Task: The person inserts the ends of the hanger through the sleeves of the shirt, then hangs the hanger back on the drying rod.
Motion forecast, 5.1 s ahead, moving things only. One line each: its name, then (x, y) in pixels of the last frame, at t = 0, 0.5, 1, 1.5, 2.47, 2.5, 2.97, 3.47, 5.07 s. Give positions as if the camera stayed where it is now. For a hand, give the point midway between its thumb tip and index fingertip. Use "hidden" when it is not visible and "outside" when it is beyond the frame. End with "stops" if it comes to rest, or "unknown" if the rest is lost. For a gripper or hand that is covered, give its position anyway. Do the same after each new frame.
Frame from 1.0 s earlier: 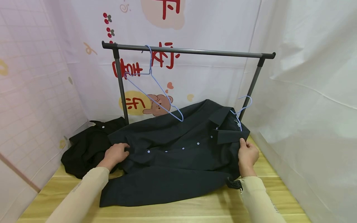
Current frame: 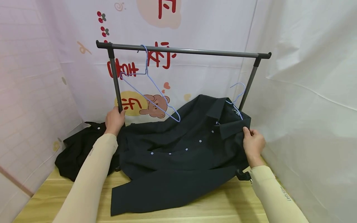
black button-up shirt: (190, 149) (209, 141) (230, 130) (233, 136) stops
blue wire hanger: (234, 105) (245, 85) (260, 63) (247, 71) (241, 78) stops
black button-up shirt: (83, 150) (83, 150) (83, 150) (83, 150) (83, 150) (83, 150) (83, 150) (83, 150) (108, 151)
left hand: (122, 112) (122, 113) (122, 112) (122, 112) (121, 113) (121, 113) (121, 113) (122, 113) (103, 155)
right hand: (248, 129) (268, 108) (292, 83) (279, 86) (238, 95) (235, 97) (198, 126) (174, 138) (127, 152)

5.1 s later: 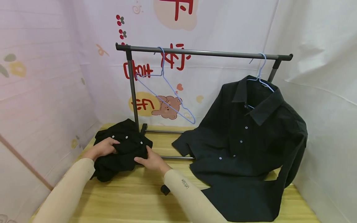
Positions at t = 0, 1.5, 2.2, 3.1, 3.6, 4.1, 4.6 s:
black button-up shirt: (123, 151) (172, 160) (167, 164) (172, 161) (174, 161) (174, 163) (177, 167)
left hand: (117, 153) (167, 171) (147, 161) (142, 152) (158, 139) (154, 142) (156, 155)
right hand: (141, 152) (194, 152) (186, 152) (199, 175) (197, 135) (197, 140) (208, 167)

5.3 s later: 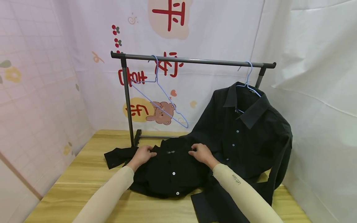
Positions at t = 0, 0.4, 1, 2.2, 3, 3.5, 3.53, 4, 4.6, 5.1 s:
blue wire hanger: (157, 94) (157, 94) (157, 94) (157, 94) (157, 94) (160, 83) (161, 83) (180, 94) (188, 128) (198, 135)
left hand: (155, 150) (153, 154) (153, 162) (158, 150) (158, 151) (158, 151) (158, 151) (156, 151) stops
right hand: (191, 150) (196, 156) (196, 165) (187, 110) (171, 104) (179, 99) (180, 99) (201, 110) (216, 129) (225, 136)

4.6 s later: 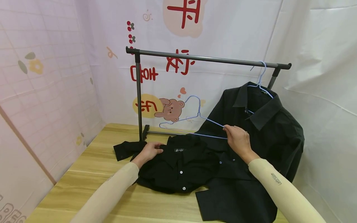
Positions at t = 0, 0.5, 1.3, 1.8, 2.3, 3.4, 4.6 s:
blue wire hanger: (197, 126) (206, 134) (199, 143) (186, 145) (179, 145) (181, 152) (184, 154)
left hand: (163, 148) (163, 146) (166, 144) (166, 149) (170, 142) (178, 147) (143, 151)
right hand: (226, 128) (234, 136) (224, 140) (211, 142) (202, 143) (181, 153) (188, 154)

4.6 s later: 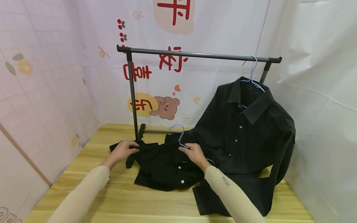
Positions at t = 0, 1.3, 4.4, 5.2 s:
left hand: (139, 149) (108, 140) unknown

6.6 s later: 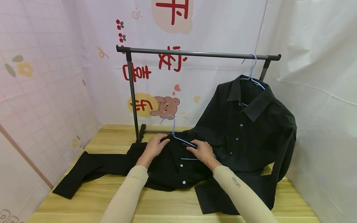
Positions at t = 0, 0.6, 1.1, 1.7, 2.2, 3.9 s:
black button-up shirt: (172, 164) (168, 159) (168, 158) (170, 158) (169, 158) (170, 153)
blue wire hanger: (175, 146) (165, 138) (161, 135) (164, 134) (161, 134) (162, 127)
left hand: (169, 139) (158, 131) (153, 131) (156, 130) (155, 130) (157, 127)
right hand: (189, 147) (198, 138) (206, 135) (187, 140) (199, 139) (198, 121)

